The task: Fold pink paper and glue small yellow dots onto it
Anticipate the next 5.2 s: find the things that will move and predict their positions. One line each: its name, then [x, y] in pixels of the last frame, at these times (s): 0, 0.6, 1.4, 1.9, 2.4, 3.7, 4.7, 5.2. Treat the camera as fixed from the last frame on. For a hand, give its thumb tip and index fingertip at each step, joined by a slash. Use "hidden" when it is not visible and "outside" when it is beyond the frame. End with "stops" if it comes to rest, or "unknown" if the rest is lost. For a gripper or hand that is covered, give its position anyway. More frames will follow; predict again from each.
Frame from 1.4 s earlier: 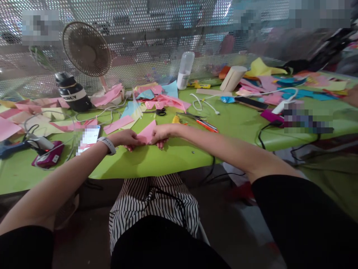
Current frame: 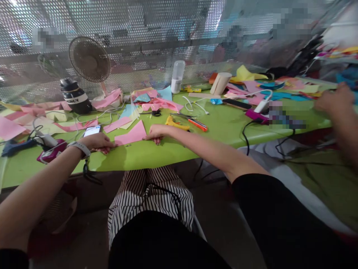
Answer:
orange utility knife: [197, 125] [193, 123] [182, 129] [174, 134] [164, 132] [164, 135] [162, 141] [161, 143]
left hand: [121, 148]/[109, 149] [138, 149]/[135, 136] [138, 148]/[135, 137] [133, 147]/[134, 138] [135, 148]/[135, 136] [136, 150]/[135, 137] [137, 151]/[136, 137] unknown
right hand: [139, 142]/[152, 142] [194, 128]/[194, 124] unknown

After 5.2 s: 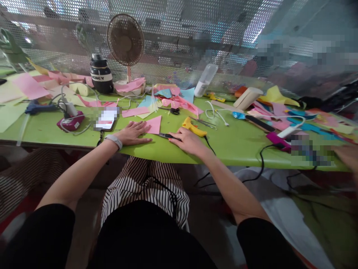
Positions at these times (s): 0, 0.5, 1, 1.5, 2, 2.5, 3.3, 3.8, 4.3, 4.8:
orange utility knife: [175, 138] [172, 139] [173, 135] [169, 134] [168, 134] [171, 134] [173, 133] [168, 134] [163, 133] [161, 133]
right hand: [171, 140]/[167, 134] [169, 140]/[166, 135] [173, 138]/[171, 133] [167, 136]/[165, 132] [164, 136]/[165, 133] [168, 138]/[168, 134] [169, 136]/[169, 133] [163, 137]/[162, 133] [158, 138]/[157, 133] [155, 137]/[155, 134]

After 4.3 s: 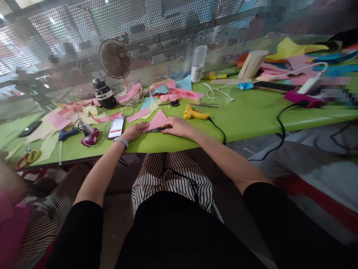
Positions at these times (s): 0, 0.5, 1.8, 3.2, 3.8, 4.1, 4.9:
pink paper sheet: [158, 120] [158, 120] [157, 123] [156, 122] [155, 123] [152, 119] [149, 125]
pink rectangular paper strip: hidden hidden [163, 110] [194, 101] stops
orange utility knife: [167, 127] [165, 127] [226, 114] stops
left hand: [143, 129]/[149, 125] [143, 129]/[149, 125] [153, 122]/[148, 122] [147, 123]/[149, 124] [150, 126]/[152, 125] [149, 123]/[145, 129] [144, 121]/[145, 122]
right hand: [163, 133]/[162, 129] [160, 133]/[160, 131] [173, 111]/[172, 101] [166, 118]/[160, 118] [161, 121]/[163, 122] [159, 124]/[152, 115] [158, 127]/[152, 130]

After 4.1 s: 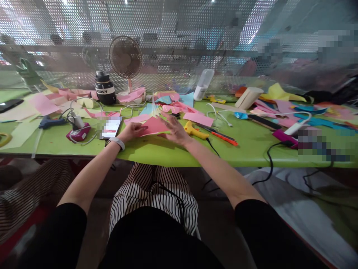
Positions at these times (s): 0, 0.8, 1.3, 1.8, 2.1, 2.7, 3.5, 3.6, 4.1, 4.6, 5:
pink paper sheet: [153, 126] [148, 132] [151, 123] [152, 130] [151, 130] [154, 120] [153, 121] [153, 121] [153, 126] stops
left hand: [149, 130]/[143, 135] [145, 127]/[145, 128] [145, 127]/[147, 123] [145, 126]/[147, 126] [146, 126]/[147, 126] [146, 129]/[147, 122] [147, 129]/[141, 128] [147, 129]/[141, 129] [147, 127]/[146, 128] stops
right hand: [159, 133]/[153, 123] [157, 136]/[150, 138] [163, 127]/[163, 129] [161, 135]/[160, 130] [161, 137]/[159, 131] [164, 125]/[164, 127] [166, 123]/[169, 113] [166, 124]/[167, 114] [163, 125]/[166, 127] [164, 123]/[167, 127] [164, 122]/[171, 129]

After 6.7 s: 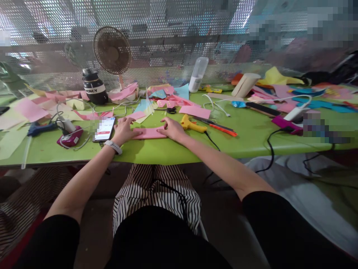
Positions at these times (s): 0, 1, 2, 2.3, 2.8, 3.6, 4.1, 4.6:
left hand: [141, 133]/[136, 123] [142, 130]/[140, 123] [141, 144]/[146, 143] [138, 142]/[144, 142] [139, 139]/[142, 142] [151, 153]/[156, 138] stops
right hand: [158, 131]/[160, 123] [159, 129]/[159, 123] [170, 152]/[165, 138] [170, 142]/[163, 140] [163, 140]/[160, 142] [158, 133]/[157, 128] stops

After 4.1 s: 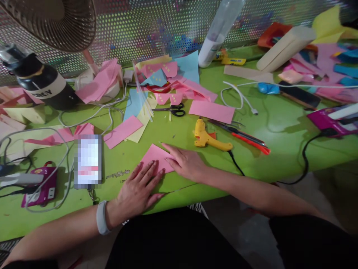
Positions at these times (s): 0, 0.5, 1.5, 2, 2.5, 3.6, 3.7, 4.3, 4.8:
pink paper sheet: [156, 158] [156, 158] [156, 157] [156, 157] [156, 157] [159, 158] [159, 160] [158, 165] [158, 166]
left hand: [163, 197]/[165, 171] [163, 195]/[165, 169] [162, 194]/[164, 167] [163, 195]/[165, 167] [163, 195]/[165, 167] [164, 210]/[164, 169] [160, 211]/[162, 170] [140, 217]/[138, 178] [139, 219]/[135, 179]
right hand: [166, 158]/[160, 144] [167, 156]/[161, 144] [167, 157]/[160, 145] [167, 157]/[161, 145] [167, 157]/[159, 145] [172, 209]/[168, 167] [176, 207]/[172, 167] [187, 204]/[184, 167] [194, 184]/[193, 165]

